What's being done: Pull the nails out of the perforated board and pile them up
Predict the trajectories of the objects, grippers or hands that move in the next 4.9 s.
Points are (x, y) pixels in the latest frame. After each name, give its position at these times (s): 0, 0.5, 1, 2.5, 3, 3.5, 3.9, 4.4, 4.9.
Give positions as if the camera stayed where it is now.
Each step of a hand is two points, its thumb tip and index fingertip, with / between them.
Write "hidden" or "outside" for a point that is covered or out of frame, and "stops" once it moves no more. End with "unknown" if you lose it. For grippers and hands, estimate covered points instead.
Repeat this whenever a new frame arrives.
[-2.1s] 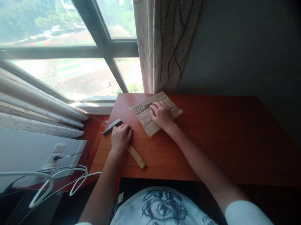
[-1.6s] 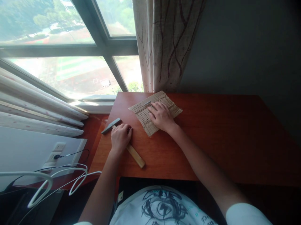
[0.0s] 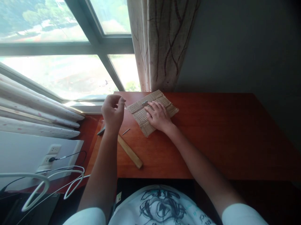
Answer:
metal nail: (126, 105) (127, 128) (125, 129) hidden hidden hidden hidden hidden hidden
metal nail: hidden hidden hidden hidden hidden hidden (143, 103) (143, 101) (129, 104)
left hand: (122, 99)/(123, 100) (127, 127)/(127, 127) (128, 105)/(128, 102) (129, 127)/(128, 128) (127, 126)/(127, 125) (123, 118)/(124, 115) (143, 104)/(143, 103) (143, 100)/(144, 102) (128, 102)/(128, 102)

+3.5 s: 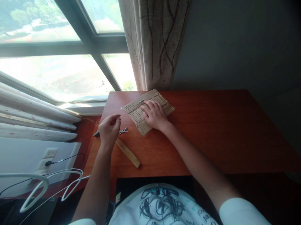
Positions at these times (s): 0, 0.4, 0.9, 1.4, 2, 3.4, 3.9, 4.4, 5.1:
metal nail: hidden (139, 103) (139, 101) (125, 104) (126, 128) hidden hidden hidden hidden
metal nail: hidden hidden hidden hidden hidden (137, 92) (124, 128) (125, 134) (128, 138)
left hand: (119, 118)/(120, 116) (139, 104)/(139, 102) (139, 100)/(139, 101) (123, 103)/(123, 102) (125, 126)/(124, 127) (133, 91)/(134, 91) (123, 126)/(123, 126) (123, 125)/(123, 125) (140, 103)/(141, 102)

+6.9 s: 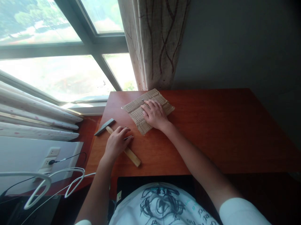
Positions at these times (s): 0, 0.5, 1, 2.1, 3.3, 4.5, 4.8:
metal nail: hidden hidden (142, 101) (123, 130) hidden hidden hidden
metal nail: hidden hidden hidden hidden (143, 100) (123, 128) (123, 129)
left hand: (131, 136)/(130, 131) (124, 121)/(125, 120) (141, 101)/(142, 100) (122, 130)/(122, 129) (142, 101)/(142, 100) (122, 127)/(121, 126) (123, 128)/(122, 126)

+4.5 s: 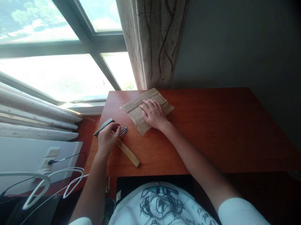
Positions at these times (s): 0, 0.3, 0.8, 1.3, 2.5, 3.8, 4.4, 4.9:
perforated cardboard board: (147, 110) (147, 111) (147, 111) (147, 111) (138, 107) stops
metal nail: (121, 128) (122, 129) (122, 136) (122, 139) stops
left hand: (120, 127)/(120, 126) (122, 128)/(121, 125) (120, 129)/(121, 127) (122, 130)/(122, 128) (151, 140)/(155, 139) (172, 133)/(173, 136) (171, 130)/(173, 131) (172, 132)/(174, 133)
right hand: (143, 112)/(140, 107) (143, 112)/(140, 107) (143, 112)/(140, 107) (143, 112)/(140, 106) (161, 123)/(156, 118) (171, 128)/(164, 131) (168, 125)/(162, 130) (169, 125)/(164, 130)

